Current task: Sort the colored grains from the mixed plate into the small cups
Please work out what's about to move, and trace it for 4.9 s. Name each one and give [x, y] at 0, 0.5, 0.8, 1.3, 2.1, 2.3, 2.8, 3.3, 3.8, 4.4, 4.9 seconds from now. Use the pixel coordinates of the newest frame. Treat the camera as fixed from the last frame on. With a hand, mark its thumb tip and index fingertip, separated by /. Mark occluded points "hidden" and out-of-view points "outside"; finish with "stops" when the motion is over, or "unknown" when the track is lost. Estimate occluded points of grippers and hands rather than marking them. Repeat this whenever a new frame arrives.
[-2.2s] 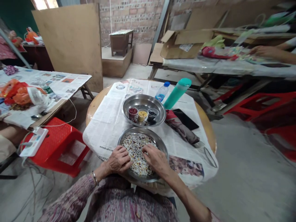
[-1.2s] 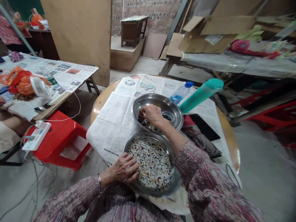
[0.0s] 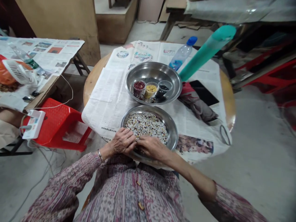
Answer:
right hand: [140, 144]/[139, 147] [133, 129]/[130, 123] [145, 129]/[143, 130] [145, 142]/[140, 141] [140, 129]/[139, 125] [140, 134]/[136, 134] [148, 138]/[142, 139] [145, 131]/[141, 131] [147, 135]/[143, 132] [136, 128]/[134, 128] [144, 135]/[139, 135]

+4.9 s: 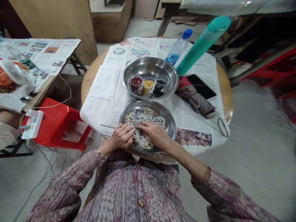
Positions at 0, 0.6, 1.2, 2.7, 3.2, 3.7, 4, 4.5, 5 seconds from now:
right hand: [143, 131]/[138, 131] [134, 127]/[129, 126] [152, 130]/[147, 128] [147, 84]/[144, 83] [147, 85]/[144, 85] [146, 83]/[144, 84] [146, 95]/[144, 98] [138, 129]/[136, 132] [145, 113]/[143, 109]

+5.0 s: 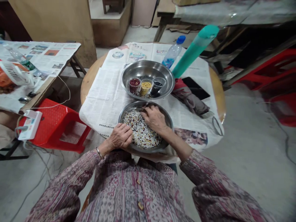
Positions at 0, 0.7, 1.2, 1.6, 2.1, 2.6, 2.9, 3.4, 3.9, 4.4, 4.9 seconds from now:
left hand: [132, 135]/[130, 135] [126, 125]/[133, 118] [137, 131]/[142, 130] [134, 139]/[132, 142] [133, 118]/[139, 113] [139, 122]/[143, 118] [136, 135]/[145, 134] [142, 136]/[146, 137] [145, 126]/[148, 121] [152, 140]/[155, 142] [144, 121]/[147, 123]
right hand: [143, 113]/[142, 110] [158, 126]/[153, 122] [146, 132]/[141, 130] [152, 144]/[148, 148] [156, 122]/[151, 119] [146, 121]/[141, 117] [152, 133]/[143, 128] [155, 133]/[153, 132] [160, 133]/[157, 133] [163, 133]/[159, 130] [163, 132]/[159, 130]

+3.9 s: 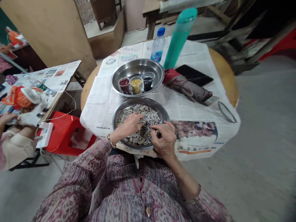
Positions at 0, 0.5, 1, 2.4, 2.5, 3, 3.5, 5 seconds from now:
left hand: [140, 124]/[143, 118] [147, 137]/[151, 140] [138, 119]/[142, 120] [148, 141]/[155, 133] [150, 138]/[159, 131] [141, 121]/[139, 117] [153, 135]/[158, 123] [155, 120]/[156, 110]
right hand: [154, 129]/[150, 129] [156, 128]/[152, 126] [156, 127]/[152, 126] [161, 127]/[155, 122] [162, 128]/[156, 122] [160, 127]/[155, 121] stops

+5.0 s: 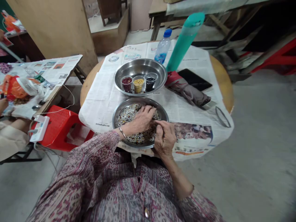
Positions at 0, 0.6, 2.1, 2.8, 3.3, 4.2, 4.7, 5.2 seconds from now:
left hand: [155, 119]/[156, 110] [128, 124]/[132, 123] [124, 127]/[127, 130] [124, 127]/[127, 129] [123, 126]/[126, 127] [127, 129]/[127, 124] [133, 120]/[139, 120] [142, 127]/[144, 126]
right hand: [159, 127]/[154, 122] [157, 127]/[152, 124] [152, 79]/[151, 80] [150, 78]/[150, 80] [130, 131]/[131, 134] [148, 121]/[144, 117] [146, 122]/[138, 119] [155, 124]/[146, 118]

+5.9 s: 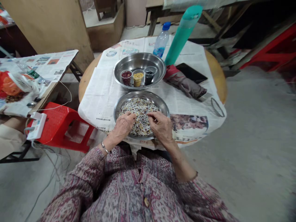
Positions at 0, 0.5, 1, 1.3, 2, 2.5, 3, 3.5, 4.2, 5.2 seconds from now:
left hand: [134, 119]/[136, 121] [132, 120]/[132, 122] [134, 119]/[136, 121] [131, 120]/[134, 122] [129, 117]/[130, 113] [129, 117]/[128, 113] [128, 116]/[127, 112] [128, 116]/[129, 113] [128, 121]/[128, 114] [124, 113]/[134, 112]
right hand: [151, 116]/[145, 115] [136, 124]/[133, 126] [139, 122]/[136, 124] [143, 120]/[138, 118] [136, 115]/[135, 114] [139, 114]/[136, 115] [136, 114]/[134, 116] [140, 111]/[138, 112] [140, 114]/[140, 117] [132, 122]/[130, 122]

